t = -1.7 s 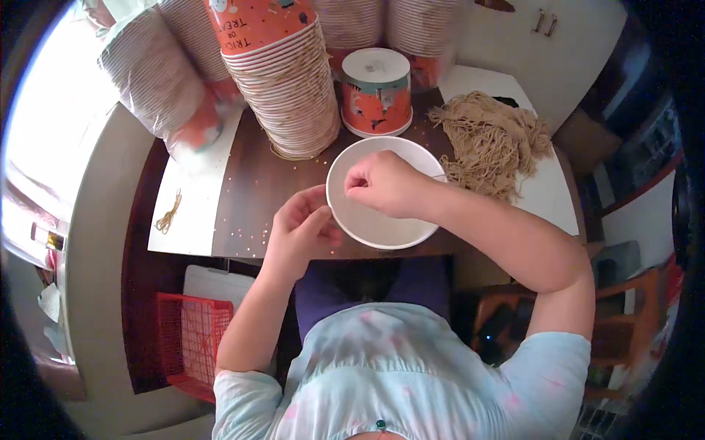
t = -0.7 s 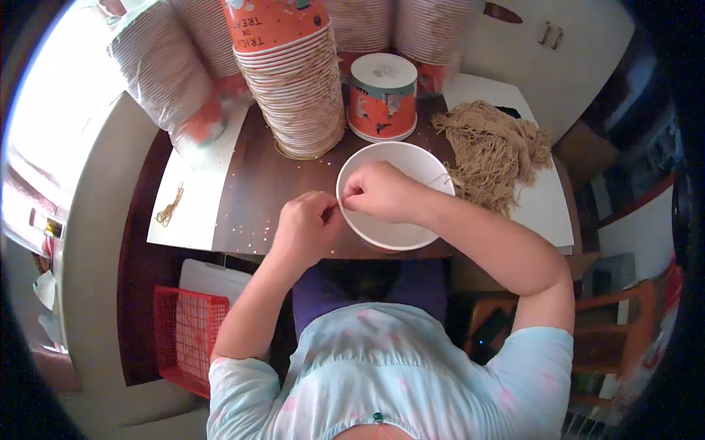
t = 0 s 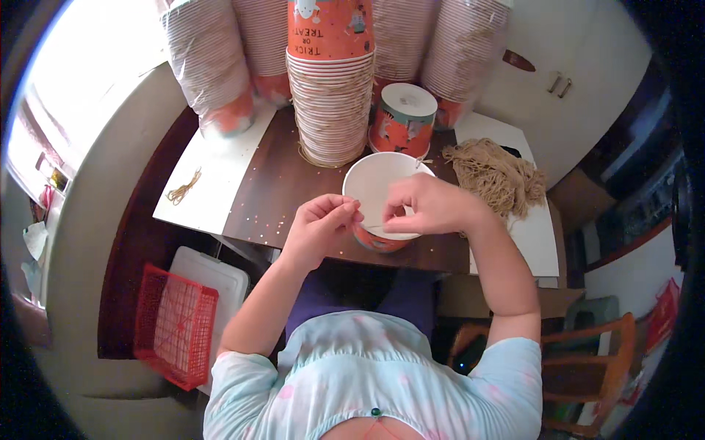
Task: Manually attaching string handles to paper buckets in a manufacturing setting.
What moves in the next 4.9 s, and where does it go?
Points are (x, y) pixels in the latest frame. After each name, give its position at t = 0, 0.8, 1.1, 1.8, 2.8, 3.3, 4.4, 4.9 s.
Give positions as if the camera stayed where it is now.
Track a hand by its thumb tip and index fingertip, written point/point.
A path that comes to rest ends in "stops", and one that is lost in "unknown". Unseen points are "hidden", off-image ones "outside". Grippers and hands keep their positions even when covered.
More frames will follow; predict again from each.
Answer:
orange Halloween paper bucket: (386, 202) (384, 203) (378, 208) (344, 198) (341, 196) (337, 195) (328, 197) (337, 191)
piece of tan twine: (372, 227) (353, 224) (356, 238) (342, 244) (341, 232) (345, 240) (328, 217) (328, 200)
left hand: (349, 208)/(355, 206) (350, 223)/(349, 226) (342, 247)/(340, 241) (340, 253)/(337, 251) (338, 255)/(337, 246) (342, 258)/(342, 250) (338, 248)/(331, 251) (337, 239)/(335, 246)
right hand: (391, 234)/(391, 222) (362, 232)/(356, 224) (362, 255)/(364, 252) (360, 256)/(358, 246) (352, 244)/(343, 246) (356, 241)/(346, 244) (342, 247)/(349, 242) (343, 241)/(346, 233)

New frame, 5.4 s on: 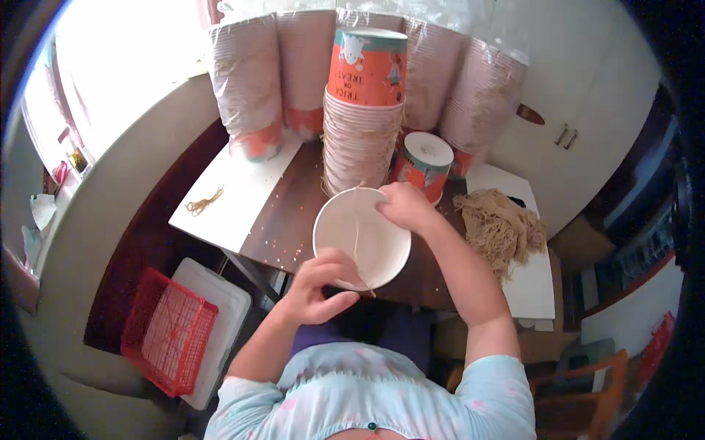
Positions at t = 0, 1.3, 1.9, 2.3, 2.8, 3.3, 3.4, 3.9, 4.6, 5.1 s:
orange Halloween paper bucket: (361, 240) (360, 68) (360, 68) (360, 68) (360, 68) (360, 68) (360, 68) (360, 68) (360, 68) hidden
orange Halloween paper bucket: (423, 167) (413, 171) (434, 164) (438, 189) (522, 119) (420, 238) (400, 240) (398, 253) (398, 245) (403, 256)
short stack of orange paper buckets: hidden hidden (413, 200) (414, 221) (422, 181) (423, 166) stops
left hand: (347, 287)/(343, 281) (479, 240)/(502, 197) (419, 260)/(405, 235) (406, 205)/(409, 209) (396, 199)/(400, 202) (381, 236)/(389, 224) (364, 232)/(374, 220) (362, 232)/(370, 216) (367, 279)/(362, 257) (347, 248)/(355, 257)
right hand: (382, 207)/(381, 197) (428, 175)/(435, 161) (462, 164)/(472, 155) (465, 181)/(474, 174) (556, 139)/(562, 139) (446, 281)/(440, 272) (434, 285)/(436, 270) (446, 249)/(440, 228) (420, 293)/(463, 263) (450, 255)/(449, 233)

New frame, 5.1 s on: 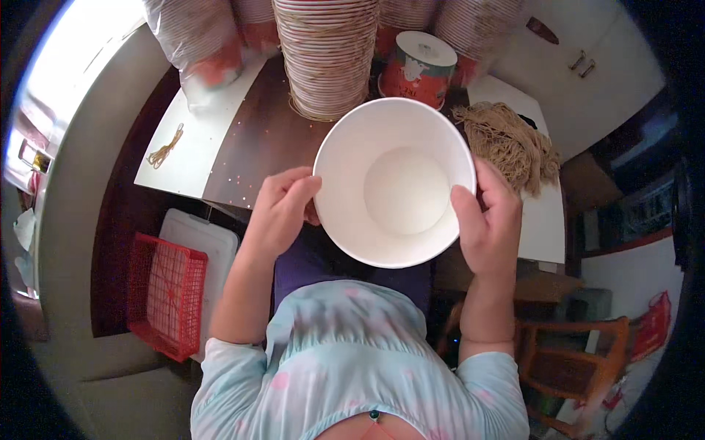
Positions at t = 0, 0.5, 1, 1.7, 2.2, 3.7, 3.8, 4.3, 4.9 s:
orange Halloween paper bucket: (394, 183) (403, 212) (409, 203) (390, 233) (438, 195) (424, 201) (425, 212) (409, 237) (389, 222)
left hand: (317, 177)/(330, 187) (343, 145)/(350, 130) (339, 146)/(358, 137) (354, 168)/(371, 159) (374, 140)/(389, 130) (357, 192)/(362, 164) (361, 180)/(363, 148) (383, 166)/(392, 163) (370, 170)/(368, 156)
right hand: (458, 187)/(456, 155) (472, 184)/(453, 177) (477, 182)/(457, 175) (458, 188)/(446, 166) (502, 158)/(500, 162) (488, 169)/(484, 164) (486, 174)/(476, 168) (465, 187)/(451, 180) (435, 166)/(425, 161)

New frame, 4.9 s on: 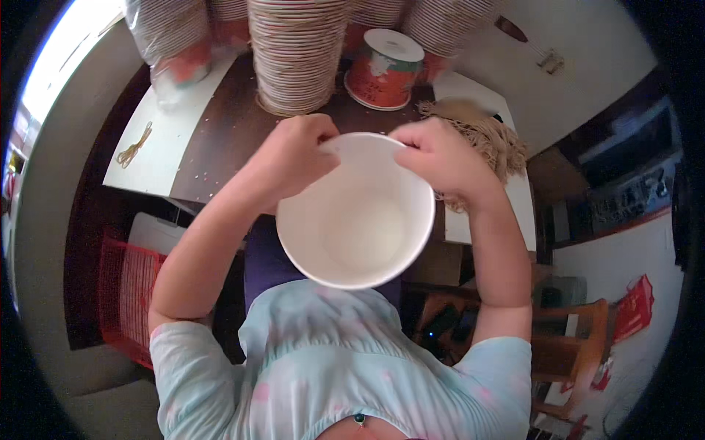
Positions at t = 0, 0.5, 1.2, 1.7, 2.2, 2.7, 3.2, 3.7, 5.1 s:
orange Halloween paper bucket: (356, 211) (332, 150) (350, 144) (350, 144) (350, 144) (350, 144) (350, 144) (350, 144) (352, 159)
piece of tan twine: hidden hidden (476, 66) (478, 109) (448, 151) (396, 249) (377, 232) (367, 237) (380, 214)
left hand: (335, 158)/(333, 145) (281, 117)/(281, 115) (488, 78)/(479, 78) (467, 113)/(454, 94) (433, 187)/(429, 194) (394, 218)/(394, 220) (359, 222)/(364, 224) (356, 227)/(356, 227) (297, 128)/(303, 123)
right hand: (400, 153)/(391, 149) (420, 149)/(421, 144) (482, 60)/(479, 65) (522, 77)/(515, 79) (494, 125)/(485, 125) (407, 229)/(414, 170) (382, 223)/(385, 212) (375, 231)/(374, 217) (313, 127)/(314, 133)

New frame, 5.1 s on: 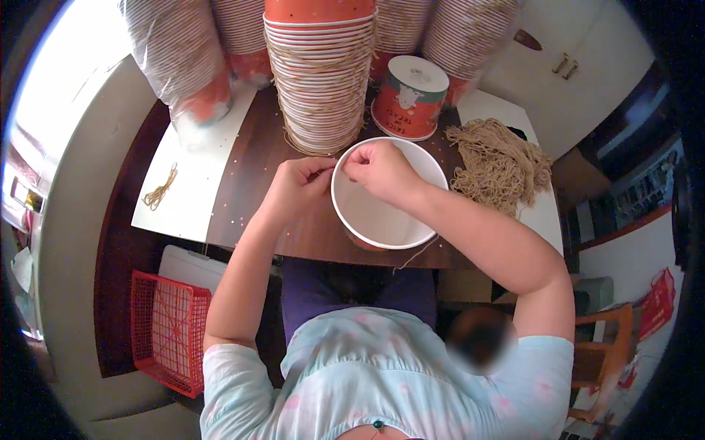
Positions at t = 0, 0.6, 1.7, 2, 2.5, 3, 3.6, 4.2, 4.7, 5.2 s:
orange Halloween paper bucket: (389, 198) (395, 193) (367, 189) (369, 187) (354, 189) (325, 186) (307, 192) stops
piece of tan twine: (419, 252) (417, 252) (358, 261) (360, 255) (352, 254) (333, 259) stops
left hand: (333, 172)/(338, 165) (335, 214)/(336, 217) (357, 259)/(353, 237) (362, 263)/(351, 238) (346, 257)/(336, 243) (333, 251)/(319, 242) (333, 257)/(327, 252) (330, 263)/(326, 258) (333, 263)/(328, 256) (331, 260)/(330, 250)
right hand: (348, 169)/(350, 175) (370, 224)/(363, 198) (377, 281)/(379, 274) (368, 244)/(368, 235) (375, 261)/(371, 254) (345, 257)/(336, 245) (347, 243)/(334, 248) (344, 239)/(337, 240) (343, 243)/(334, 243) (345, 250)/(341, 251)

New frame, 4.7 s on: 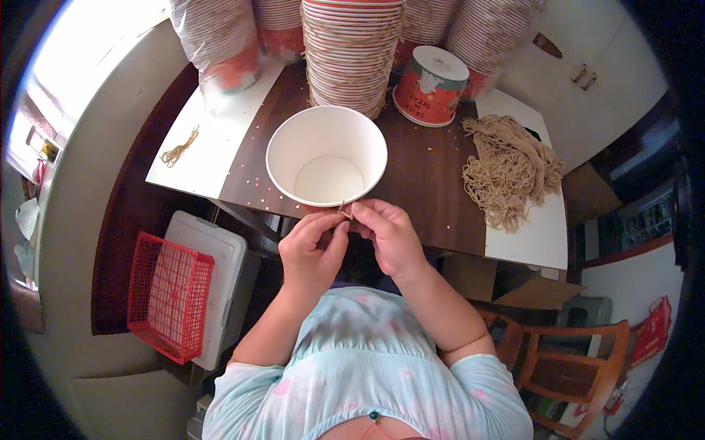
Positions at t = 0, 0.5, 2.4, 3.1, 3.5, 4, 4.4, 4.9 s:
orange Halloween paper bucket: (327, 158) (327, 159) (300, 172) (315, 166) (314, 167) (316, 170) (302, 176) (308, 167)
piece of tan twine: (346, 214) (345, 217) (329, 226) (340, 221) (340, 220) (338, 223) (337, 228) (346, 227)
left hand: (343, 224)/(339, 216) (342, 221)/(342, 213) (327, 228)/(332, 228) (335, 226)/(332, 220) (341, 233)/(337, 225) (332, 232)/(328, 230) (332, 238)/(330, 233) (334, 238)/(334, 237)
right hand: (355, 206)/(346, 205) (356, 213)/(351, 215) (343, 231)/(329, 224) (354, 222)/(344, 220) (355, 221)/(340, 219) (357, 210)/(347, 216) (345, 218)/(336, 219) (354, 208)/(366, 206)

